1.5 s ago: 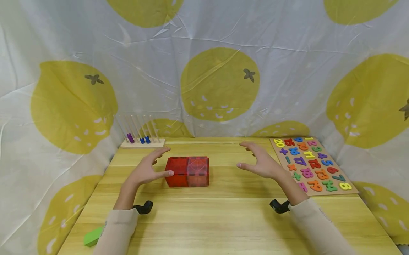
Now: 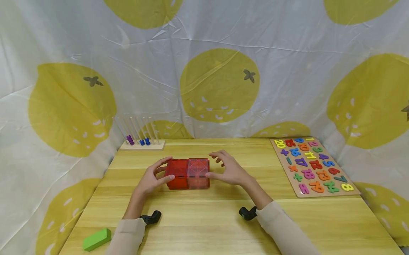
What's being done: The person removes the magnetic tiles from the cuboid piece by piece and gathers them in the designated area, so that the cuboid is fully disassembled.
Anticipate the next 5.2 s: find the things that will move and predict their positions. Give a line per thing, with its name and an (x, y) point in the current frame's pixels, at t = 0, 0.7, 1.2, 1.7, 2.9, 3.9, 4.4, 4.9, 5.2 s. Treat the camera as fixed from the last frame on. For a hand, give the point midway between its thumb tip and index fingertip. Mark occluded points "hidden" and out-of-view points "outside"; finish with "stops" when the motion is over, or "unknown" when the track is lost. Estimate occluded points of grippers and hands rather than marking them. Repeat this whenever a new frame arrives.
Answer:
pink square magnetic tile: (198, 167) (198, 167) (198, 167) (198, 168) (206, 160) (224, 152) (221, 151) stops
right hand: (203, 165) (193, 166) (191, 169) (191, 169) (200, 162) (219, 154) stops

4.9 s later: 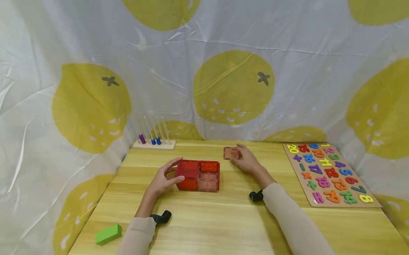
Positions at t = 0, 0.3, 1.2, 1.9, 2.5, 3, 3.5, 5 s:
red square magnetic tile: hidden hidden hidden (219, 177) (219, 177) (219, 178) (223, 174) (250, 156)
right hand: (227, 154) (229, 156) (223, 172) (216, 175) (213, 176) (213, 177) (218, 174) (245, 157)

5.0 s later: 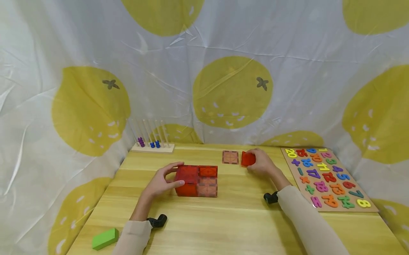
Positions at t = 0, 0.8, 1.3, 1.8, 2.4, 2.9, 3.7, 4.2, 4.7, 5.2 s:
pink square magnetic tile: (207, 191) (207, 191) (207, 191) (207, 191) (207, 191) (207, 190) (207, 190) (207, 190) (216, 185) (244, 169)
right hand: (244, 161) (245, 157) (239, 164) (225, 175) (210, 185) (206, 187) (208, 191) (209, 192) (218, 187) (245, 169)

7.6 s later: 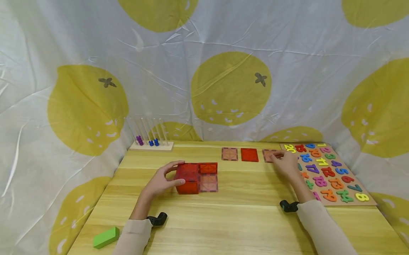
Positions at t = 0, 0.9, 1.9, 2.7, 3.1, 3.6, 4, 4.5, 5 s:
red square magnetic tile: (208, 168) (208, 168) (209, 170) (209, 170) (209, 170) (210, 169) (214, 167) (227, 165) (234, 168)
right hand: (268, 154) (235, 163) (210, 168) (207, 169) (207, 170) (208, 168) (212, 166) (225, 163) (233, 166)

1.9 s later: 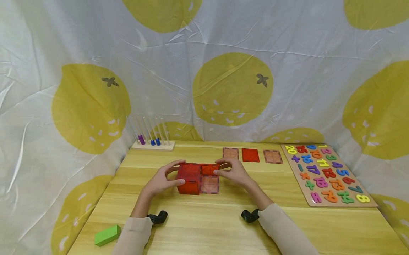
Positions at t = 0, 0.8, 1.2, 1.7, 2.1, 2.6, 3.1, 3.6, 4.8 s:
red square magnetic tile: (210, 170) (210, 170) (211, 170) (211, 169) (215, 167) (229, 165) (235, 168) (233, 170) (231, 171)
right hand: (211, 168) (208, 169) (208, 169) (209, 168) (213, 166) (226, 163) (234, 166) (231, 167) (231, 171)

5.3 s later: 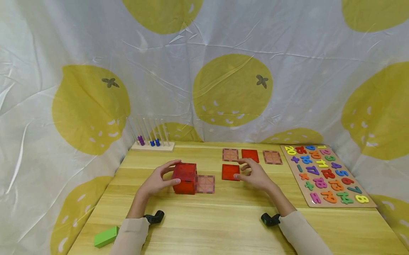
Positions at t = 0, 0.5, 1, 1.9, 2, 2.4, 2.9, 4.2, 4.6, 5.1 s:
pink square magnetic tile: (205, 184) (205, 184) (205, 184) (205, 185) (205, 185) (205, 186) (207, 185) (250, 174) (253, 174) (254, 174)
right hand: (232, 169) (219, 174) (205, 181) (198, 186) (198, 186) (198, 187) (202, 186) (243, 174) (247, 175) (247, 174)

